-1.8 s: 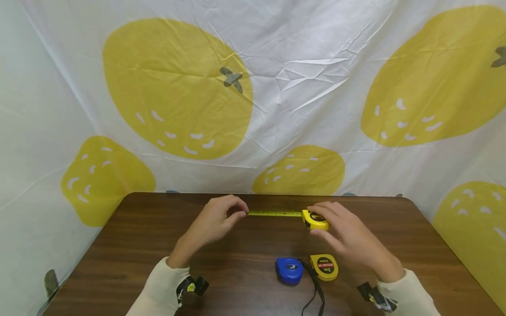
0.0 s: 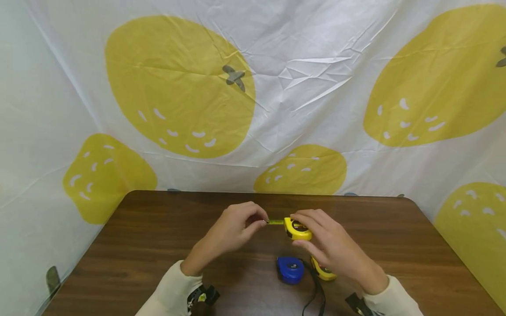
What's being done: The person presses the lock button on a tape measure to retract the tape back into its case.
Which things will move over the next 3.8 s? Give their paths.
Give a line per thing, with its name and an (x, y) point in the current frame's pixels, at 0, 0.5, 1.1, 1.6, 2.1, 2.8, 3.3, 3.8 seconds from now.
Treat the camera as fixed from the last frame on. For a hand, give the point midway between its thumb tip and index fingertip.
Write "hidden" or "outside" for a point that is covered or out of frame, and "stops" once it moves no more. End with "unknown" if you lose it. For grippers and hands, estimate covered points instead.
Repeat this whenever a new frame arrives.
bright yellow tape measure with black label: (298, 229) (293, 233) (290, 235) (289, 236) (287, 237) (277, 241) (262, 253) (250, 269)
left hand: (269, 218) (272, 221) (275, 224) (275, 225) (275, 225) (266, 228) (252, 236) (245, 223)
right hand: (293, 225) (287, 228) (284, 232) (282, 233) (282, 233) (270, 237) (257, 250) (248, 266)

